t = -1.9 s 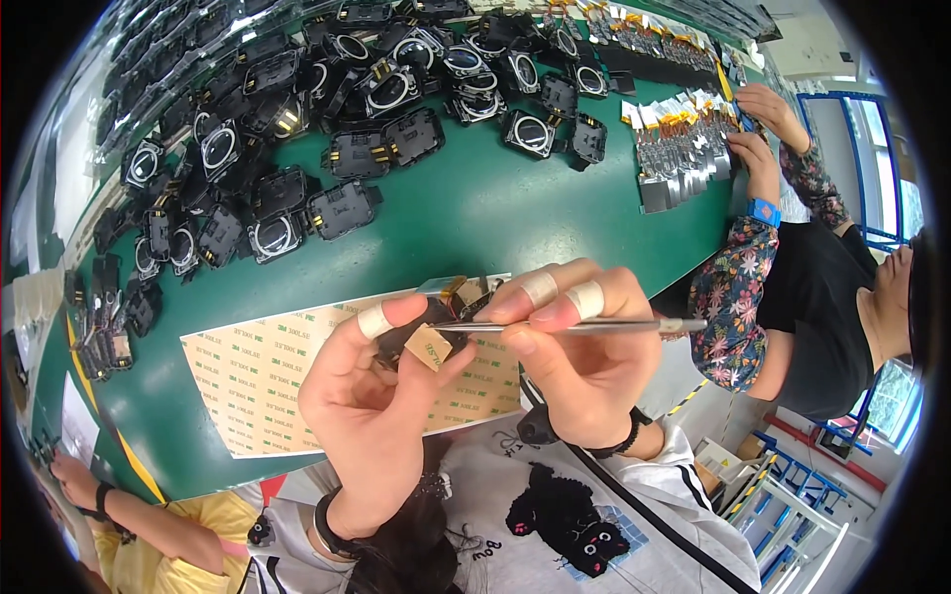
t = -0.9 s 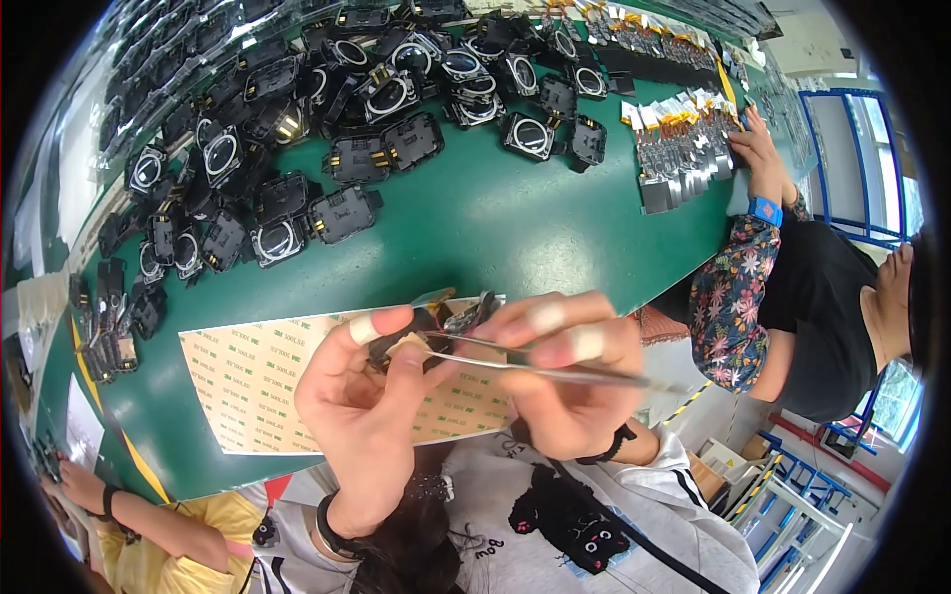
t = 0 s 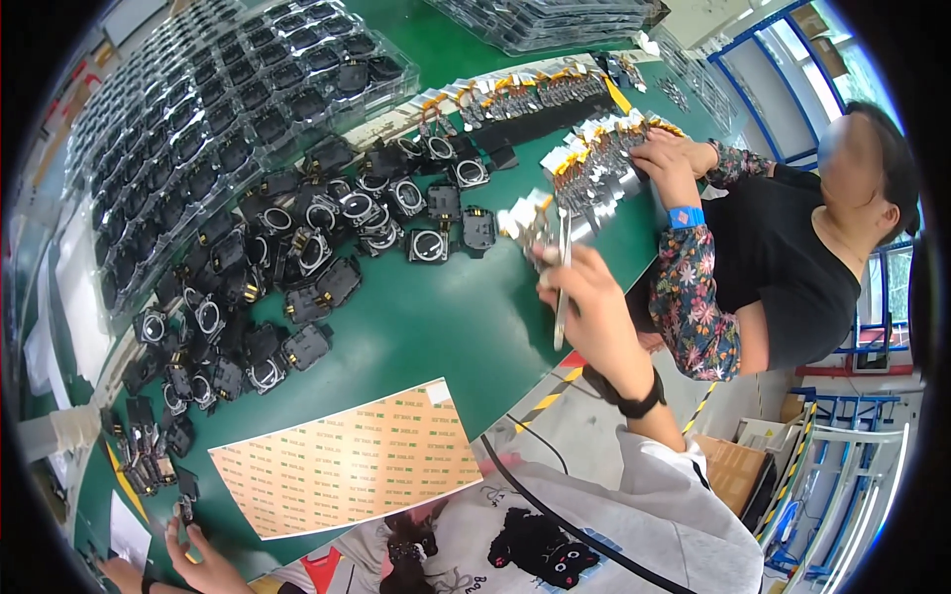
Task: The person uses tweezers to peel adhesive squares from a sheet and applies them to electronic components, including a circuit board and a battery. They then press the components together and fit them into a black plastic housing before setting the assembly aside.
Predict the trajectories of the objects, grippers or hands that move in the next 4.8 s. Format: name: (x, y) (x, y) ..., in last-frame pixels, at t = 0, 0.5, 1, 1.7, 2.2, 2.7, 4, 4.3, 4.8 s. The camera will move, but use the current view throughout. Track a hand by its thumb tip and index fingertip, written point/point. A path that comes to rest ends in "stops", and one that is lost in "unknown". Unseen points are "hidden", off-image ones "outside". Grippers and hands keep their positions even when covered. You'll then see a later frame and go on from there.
metal tweezers: (563, 279) (544, 325) (550, 307) (482, 353) (487, 384) (464, 407) (457, 390) (456, 369) (450, 371)
sheet of 3M adhesive squares: (351, 463) (351, 463) (351, 463) (351, 463) (351, 463) (351, 463) (321, 483) (321, 474) (324, 473)
black housing with circuit board and battery: (184, 514) (203, 540) stops
black plastic housing: (306, 346) (302, 353) (355, 403) (380, 451) (377, 439) (372, 442) (311, 445) (320, 413) (317, 414)
circuit board with wired battery: (541, 255) (522, 313) (513, 316) (418, 390) (399, 404) (390, 413) (331, 412) (350, 378) (343, 380)
left hand: (181, 530)/(168, 518) (308, 394)/(315, 342) (364, 414)/(375, 374) (381, 454)/(357, 427) (388, 454)/(367, 418) (382, 452)/(360, 419) (313, 450)/(298, 437) (323, 415)/(309, 399) (318, 416)/(303, 403)
right hand: (553, 293)/(554, 283) (518, 338)/(531, 330) (508, 334)/(528, 304) (429, 411)/(468, 367) (437, 431)/(444, 422) (435, 440)/(438, 445) (419, 402)/(410, 390) (410, 386)/(413, 369) (409, 387)/(414, 377)

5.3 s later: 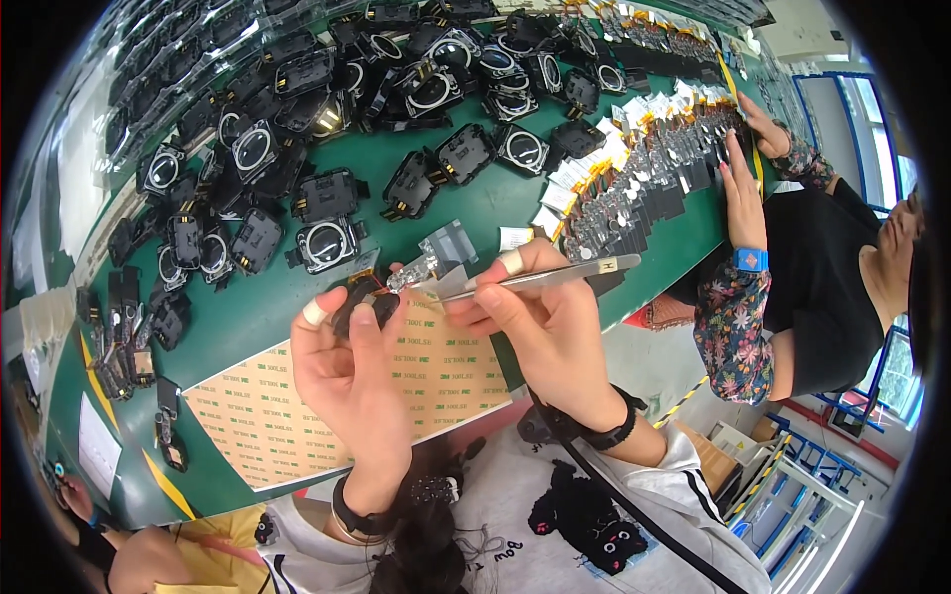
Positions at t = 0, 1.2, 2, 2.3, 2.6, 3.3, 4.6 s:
metal tweezers: (542, 278) (553, 298) (544, 335) (542, 333) (541, 323) (547, 332) (532, 347)
black plastic housing: (364, 309) (403, 345) (399, 363) (401, 366) (407, 360) (409, 360) (204, 448)
circuit board with wired battery: (415, 270) (458, 315) (449, 348) (447, 353) (452, 344) (453, 339) (207, 420)
tan adhesive square: (426, 301) (416, 361) (409, 377) (410, 380) (414, 372) (414, 369) hidden
left hand: (361, 310)/(345, 288) (404, 359)/(390, 331) (399, 374)/(396, 339) (405, 378)/(397, 343) (411, 369)/(401, 336) (410, 371)/(401, 337) (212, 441)/(200, 441)
right hand: (482, 288)/(487, 278) (476, 329)/(493, 308) (475, 352)/(485, 341) (465, 358)/(481, 343) (469, 347)/(480, 328) (469, 355)/(481, 334) (504, 348)/(506, 335)

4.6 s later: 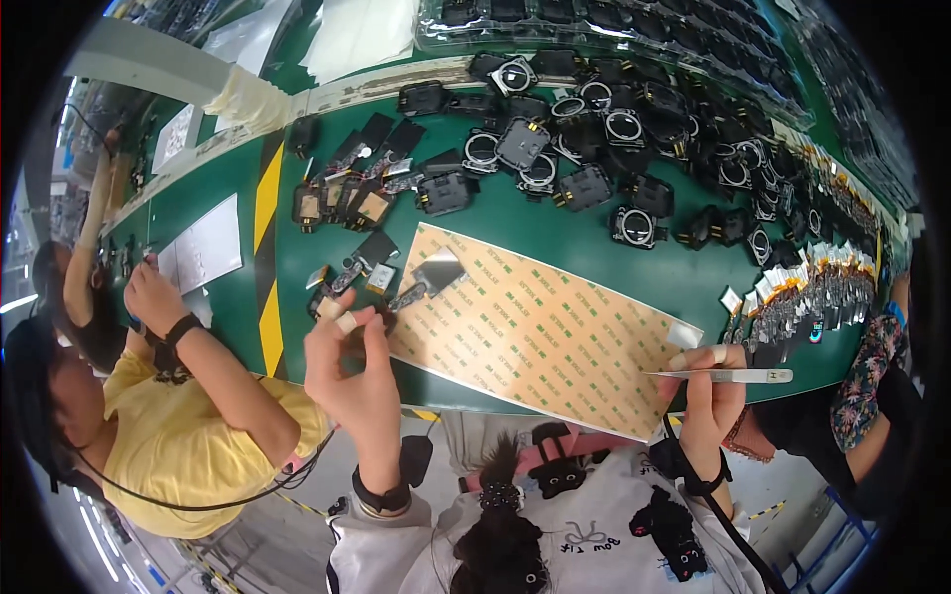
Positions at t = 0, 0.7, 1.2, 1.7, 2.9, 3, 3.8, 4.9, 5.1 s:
metal tweezers: (721, 376) (700, 374) (712, 385) (741, 390) (742, 390) (743, 390) (720, 393) (707, 406) (698, 438)
black plastic housing: (364, 322) (281, 292) (306, 315) stops
circuit board with wired battery: (409, 296) (305, 285) (329, 284) stops
black plastic housing: (636, 227) (636, 227) (636, 227) (627, 235) (628, 370) (629, 379) (640, 378) (618, 372) (597, 337)
circuit board with wired battery: (731, 330) (731, 330) (726, 338) (734, 354) (716, 369) (718, 366) (693, 376) (671, 375) (642, 348)
left hand: (370, 323)/(362, 314) (276, 318)/(264, 293) (503, 287)/(511, 238) (617, 268)/(647, 235) (625, 379)/(635, 348) (619, 379)/(637, 344) (634, 396)/(654, 351) (613, 371)/(630, 344) (592, 338)/(601, 306)
right hand: (705, 368)/(703, 362) (659, 377)/(671, 359) (714, 358)/(738, 350) (723, 372)/(750, 357) (695, 384)/(732, 368) (698, 381)/(735, 366) (680, 393)/(706, 398) (677, 403)/(691, 409) (671, 409)/(689, 396)

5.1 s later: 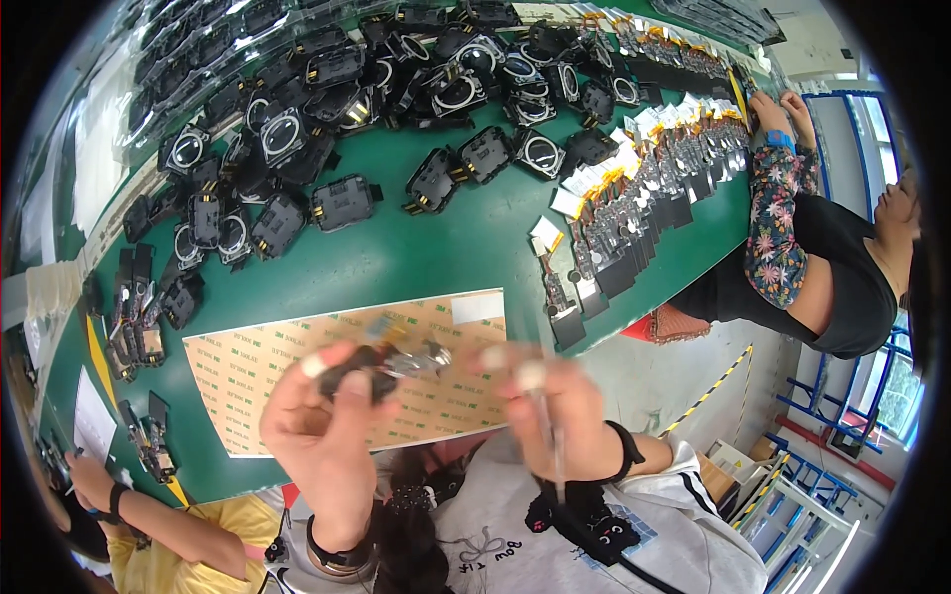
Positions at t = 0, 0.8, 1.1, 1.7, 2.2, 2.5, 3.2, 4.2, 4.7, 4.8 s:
metal tweezers: (547, 423) (544, 314) (532, 301) (527, 293) (522, 290) (540, 288) (522, 309) (519, 327) (517, 325) (496, 348)
sheet of 3M adhesive squares: (351, 376) (371, 386) (368, 392) (371, 394) (365, 392) (355, 390) stops
black plastic housing: (361, 374) (344, 342) (347, 325) (343, 329) (344, 322) (352, 324) (383, 360) (375, 357) (379, 358) (371, 356)
circuit board with wired battery: (418, 359) (384, 311) (387, 298) (379, 295) (379, 292) (392, 294) (435, 334) (422, 332) stops
tan adhesive square: hidden hidden hidden (419, 318) (415, 321) (426, 345) (388, 379) (382, 366) stops
left hand: (356, 377)/(347, 340) (341, 342)/(325, 312) (350, 327)/(335, 299) (339, 333)/(323, 305) (345, 327)/(330, 299) (355, 330)/(337, 299) (386, 363)/(373, 333) (381, 364)/(370, 335) stops
right hand: (498, 404)/(505, 385) (487, 319)/(482, 292) (475, 311)/(467, 304) (495, 295)/(468, 310) (477, 300)/(463, 307) (504, 294)/(489, 304) (466, 331)/(484, 309) (434, 352)/(448, 335) (437, 349)/(455, 327) (437, 376)/(452, 344)

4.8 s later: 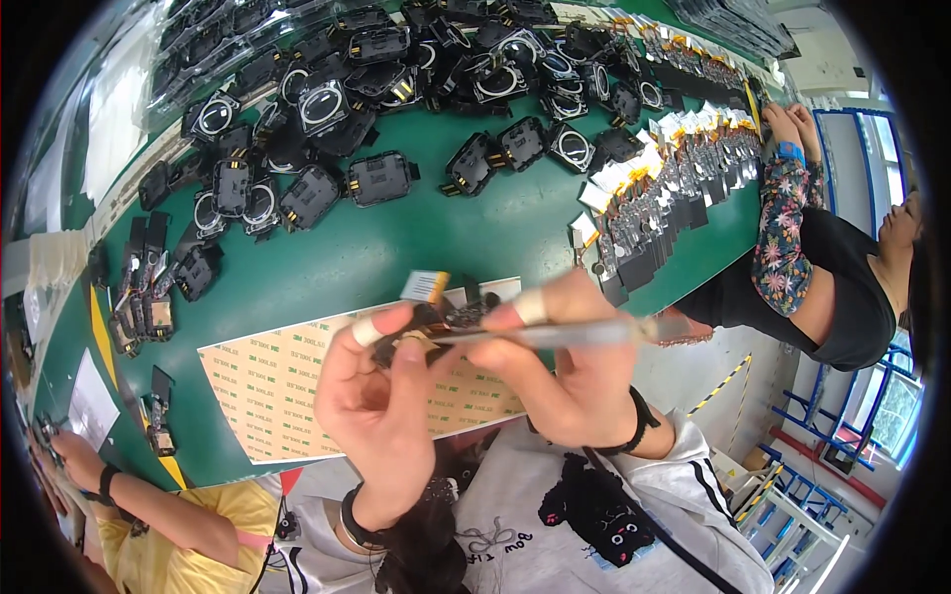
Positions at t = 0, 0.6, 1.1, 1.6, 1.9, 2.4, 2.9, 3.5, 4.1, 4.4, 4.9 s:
metal tweezers: (542, 336) (672, 300) (599, 299) (641, 304) (636, 290) (642, 331) (599, 375) (584, 361) (665, 369) (576, 329) (546, 269)
sheet of 3M adhesive squares: (364, 377) (364, 377) (364, 377) (364, 377) (364, 377) (364, 377) (364, 377) (364, 377) (364, 377) (379, 370) (392, 367)
black plastic housing: (412, 337) (167, 411) (157, 413) (163, 437) stops
circuit board with wired battery: (465, 312) (179, 393) (175, 393) (158, 407) stops
black plastic housing: (471, 163) (471, 163) (471, 163) (471, 163) (484, 191) (516, 364) (496, 361) (487, 358) (441, 328) (391, 302) (378, 300)
black plastic housing: (522, 143) (522, 143) (522, 143) (522, 143) (550, 177) (570, 230) stops
circuit board with wired battery: (592, 266) (592, 266) (584, 285) (611, 280) (621, 268) (575, 333) (544, 352) (534, 352) (492, 321) (428, 266) (407, 261)
left hand: (414, 347)/(407, 313) (169, 427)/(157, 412) (155, 416)/(138, 402) (450, 197)/(450, 139) (458, 205)/(454, 179) (501, 370)/(511, 323) (491, 371)/(497, 324) (483, 360)/(491, 325) (433, 329)/(433, 296) (389, 304)/(377, 273) (370, 305)/(352, 271)
right hand: (479, 361)/(499, 328) (660, 289)/(657, 270) (573, 294)/(597, 276) (593, 294)/(630, 271) (593, 274)/(629, 248) (566, 353)/(616, 342) (552, 386)/(580, 385) (553, 382)/(570, 383) (657, 382)/(601, 345) (539, 327)/(523, 305) (494, 278)/(486, 282)

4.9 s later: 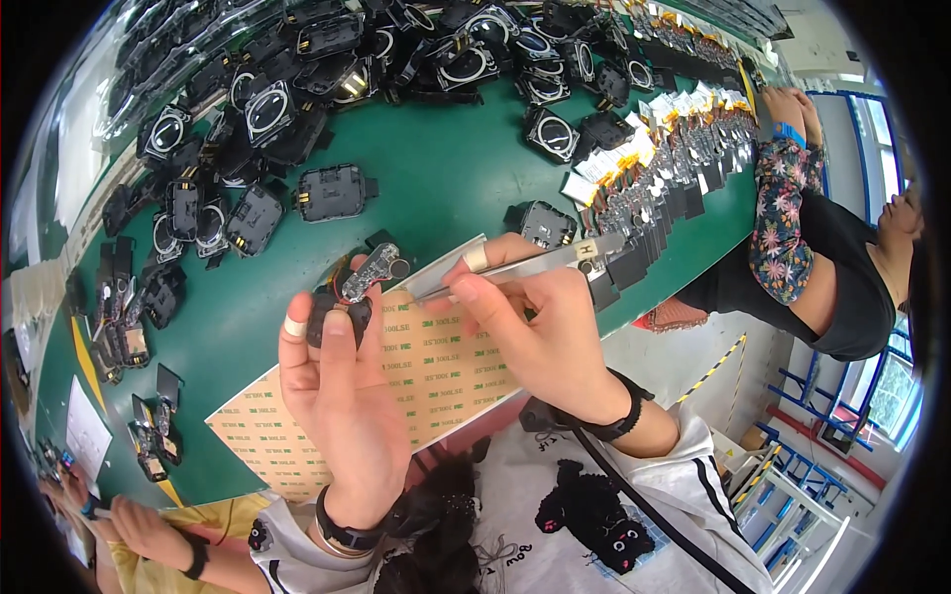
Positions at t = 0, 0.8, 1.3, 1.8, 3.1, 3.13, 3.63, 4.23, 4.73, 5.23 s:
metal tweezers: (520, 269) (569, 293) (563, 247) (521, 278) (508, 261) (509, 260) (496, 254) (580, 290) (557, 309) (568, 321)
black plastic housing: (339, 316) (368, 330) (316, 330) (324, 331) hidden hidden (324, 329) (354, 329) (391, 355) (403, 358)
circuit board with wired battery: (371, 270) (420, 293) (349, 280) (361, 281) hidden hidden (358, 286) (400, 290) (451, 326) (454, 331)
tan adhesive square: (398, 307) (420, 351) (438, 274) stops
clear adhesive film square: hidden hidden hidden hidden hidden hidden (393, 317) (436, 375) (391, 393) (403, 369)
left hand: (333, 322)/(314, 286) (360, 343)/(345, 306) (310, 335)/(293, 302) (315, 335)/(294, 302) unknown
right hand: (463, 283)/(456, 287) (519, 307)/(501, 295) (506, 254)/(505, 248) (470, 285)/(465, 272) (466, 270)/(457, 266) (465, 270)/(456, 269) (470, 251)/(448, 272) (567, 313)/(524, 314) (481, 352)/(472, 335) (469, 358)/(466, 343)

